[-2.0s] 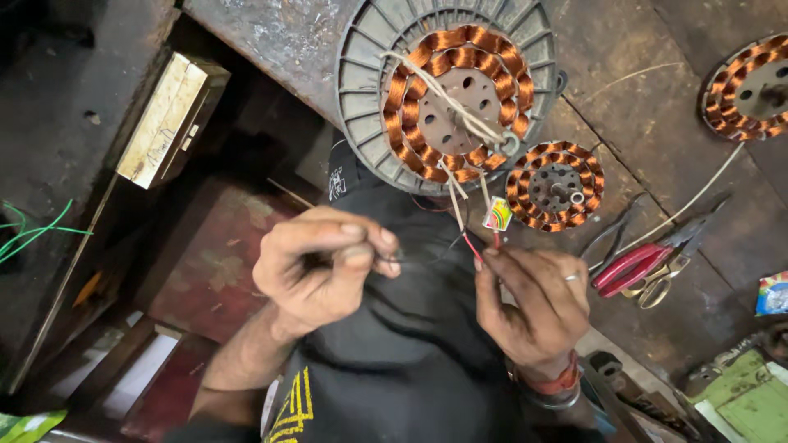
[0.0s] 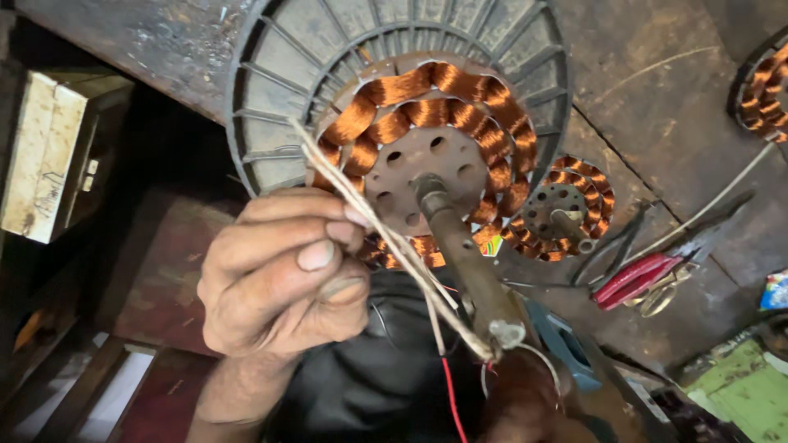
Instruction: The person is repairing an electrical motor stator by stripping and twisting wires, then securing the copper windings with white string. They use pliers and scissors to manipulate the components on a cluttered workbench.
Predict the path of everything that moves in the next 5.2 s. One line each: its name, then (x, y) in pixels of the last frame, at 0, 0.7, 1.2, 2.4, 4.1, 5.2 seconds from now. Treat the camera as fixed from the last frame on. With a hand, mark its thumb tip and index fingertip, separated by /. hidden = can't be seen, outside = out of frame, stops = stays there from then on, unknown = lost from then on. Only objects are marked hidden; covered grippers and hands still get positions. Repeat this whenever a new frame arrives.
red lead wire: (451, 394) (396, 357) (379, 414) outside (389, 270) (396, 416)
left hand: (360, 283)/(320, 250) (405, 431)/(417, 404) outside/(401, 440) outside/(275, 408) (281, 311)/(291, 282) (399, 325)/(404, 300)
right hand: outside (459, 408)/(478, 389) outside (708, 224)/(684, 209) unknown

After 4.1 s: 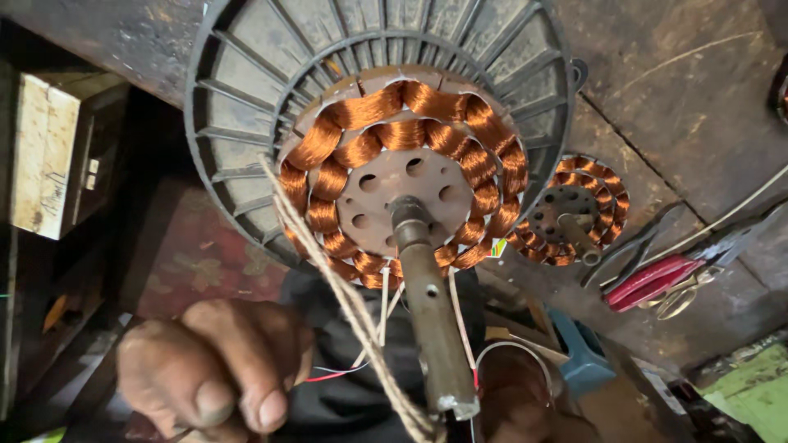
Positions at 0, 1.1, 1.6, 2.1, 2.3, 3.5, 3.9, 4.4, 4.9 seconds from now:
red lead wire: (326, 377) outside outside outside outside outside outside (360, 440) outside
red lead wire: (475, 381) (475, 381) (475, 381) (475, 381) (475, 381) (475, 381) (475, 381) (500, 427) outside
left hand: (193, 442)/(209, 405) (339, 428)/(349, 397) outside/(372, 432) outside/(381, 436) outside outside/(406, 421) (373, 425)/(381, 404) (381, 371)/(386, 349) (386, 357)/(372, 341)

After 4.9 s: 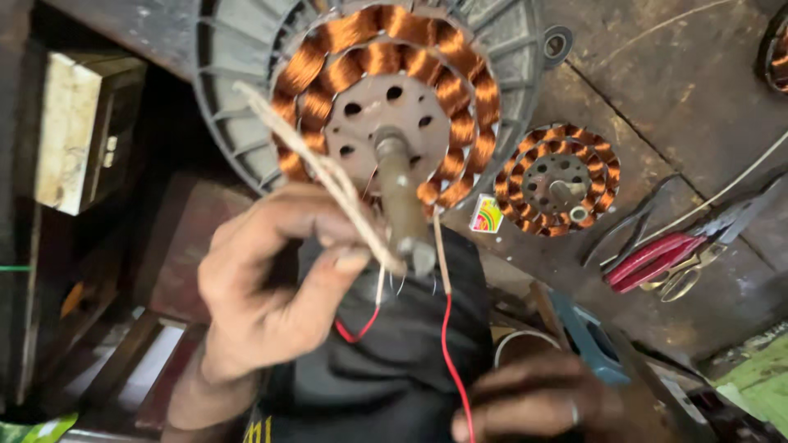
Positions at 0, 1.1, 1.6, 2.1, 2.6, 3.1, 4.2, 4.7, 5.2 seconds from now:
red lead wire: (355, 336) (376, 298) (391, 368) (349, 393) (343, 421) (357, 408) (349, 396) (320, 410) (320, 393)
red lead wire: (453, 369) (477, 354) (484, 401) (466, 375) (444, 368) (444, 364) (426, 381) (392, 395) (400, 394)
left hand: (361, 241)/(347, 224) (371, 227)/(349, 202) (404, 256)/(394, 230) (354, 289)/(349, 264) (356, 321)/(348, 309) (362, 305)/(354, 293) (372, 317)/(370, 297) (360, 390)/(357, 383) (359, 426)/(343, 422)
right hand: outside/(469, 431) outside/(536, 441) (582, 366)/(575, 346) (480, 273)/(496, 257) (436, 290)/(444, 275) (436, 303)/(429, 289) (419, 325)/(432, 323) (429, 353)/(433, 344) (442, 333)/(438, 317)

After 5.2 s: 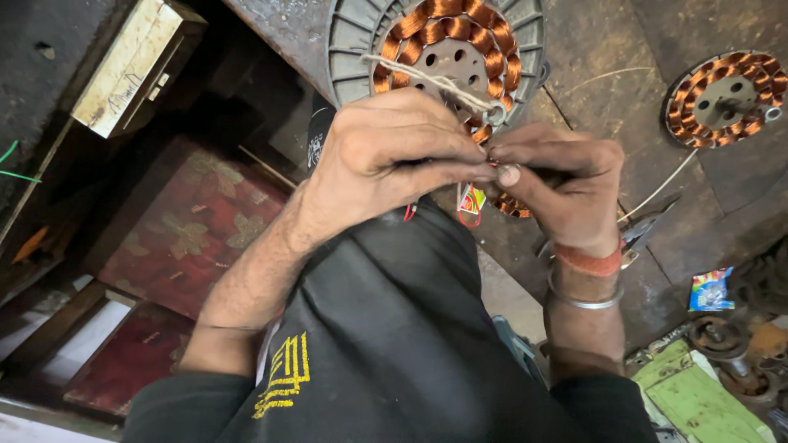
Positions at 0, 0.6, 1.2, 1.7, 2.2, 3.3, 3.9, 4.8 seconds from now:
red lead wire: (469, 223) (463, 216) (459, 219) (457, 222) hidden (472, 194) stops
left hand: (475, 179)/(477, 153) (458, 188)/(478, 160) (460, 183)/(477, 167) (458, 185)/(495, 160) (461, 186)/(492, 164) (473, 183)/(489, 161) (472, 185)/(482, 161) (465, 179)/(478, 161)
right hand: (504, 170)/(501, 158) (500, 195)/(503, 161) (498, 166)/(496, 152) (487, 180)/(504, 138) (506, 163)/(509, 147) (527, 167)/(514, 162) (513, 180)/(496, 165) (511, 173)/(508, 157)

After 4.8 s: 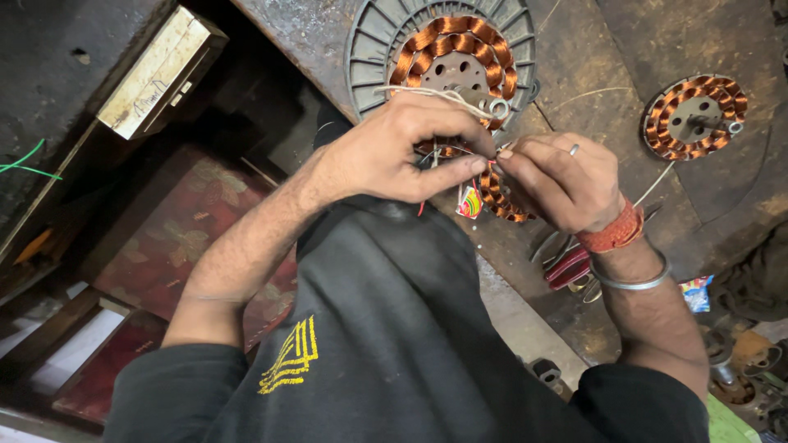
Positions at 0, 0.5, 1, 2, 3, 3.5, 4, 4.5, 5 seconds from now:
red lead wire: (421, 208) (427, 209) (436, 207) (432, 204) (432, 207) (438, 209) (439, 209) (435, 209) (434, 204)
red lead wire: (475, 182) (471, 180) (480, 182) (480, 178) (479, 184) (483, 184) (486, 198) (479, 191) (478, 187)
left hand: (475, 167)/(485, 151) (478, 175)/(490, 153) (468, 172)/(493, 146) (481, 168)/(494, 143) (481, 172)/(494, 149) (482, 171)/(496, 147) (484, 170)/(500, 145) (479, 170)/(492, 146) (480, 166)/(491, 143)
right hand: (511, 169)/(509, 152) (504, 165)/(509, 156) (506, 176)/(504, 163) (513, 166)/(523, 153) (526, 176)/(516, 161) (520, 180)/(537, 164) (498, 170)/(498, 163) (514, 174)/(518, 163) (517, 159)/(522, 162)

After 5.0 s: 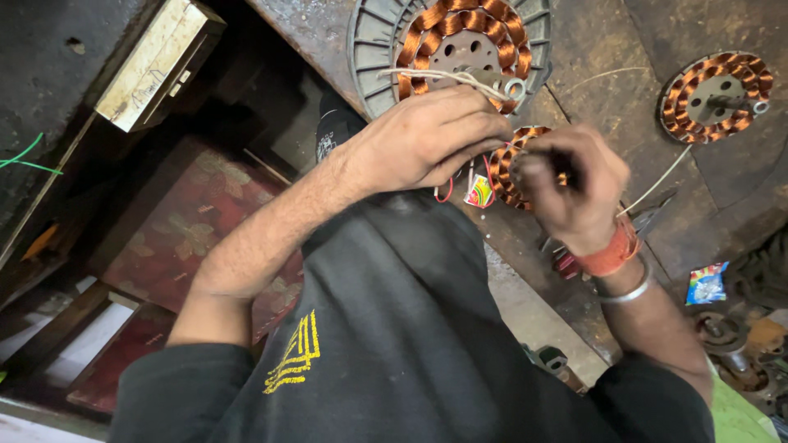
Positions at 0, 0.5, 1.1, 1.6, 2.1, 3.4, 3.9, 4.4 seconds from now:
white cotton string: (448, 75) (448, 75) (448, 75) (448, 75) (448, 75) (489, 39) (567, 9) outside
red lead wire: (443, 194) (446, 193) (461, 199) (445, 201) (440, 204) (467, 210) (435, 174) (434, 170)
red lead wire: (489, 177) (491, 183) (495, 130) (496, 171) (489, 143) (496, 214) (473, 198) (478, 194)
left hand: (492, 155)/(503, 131) (496, 150)/(511, 126) (473, 164)/(469, 121) (464, 162)/(476, 158) (452, 159)/(468, 164) (505, 125)/(500, 63) (514, 87)/(524, 59) (542, 68)/(559, 45)
right hand: (530, 149)/(535, 152) (522, 139)/(522, 147) (488, 161)/(515, 115) (513, 148)/(516, 118) (492, 152)/(514, 117) (505, 135)/(513, 121) (486, 114)/(499, 113) (485, 97)/(500, 103)

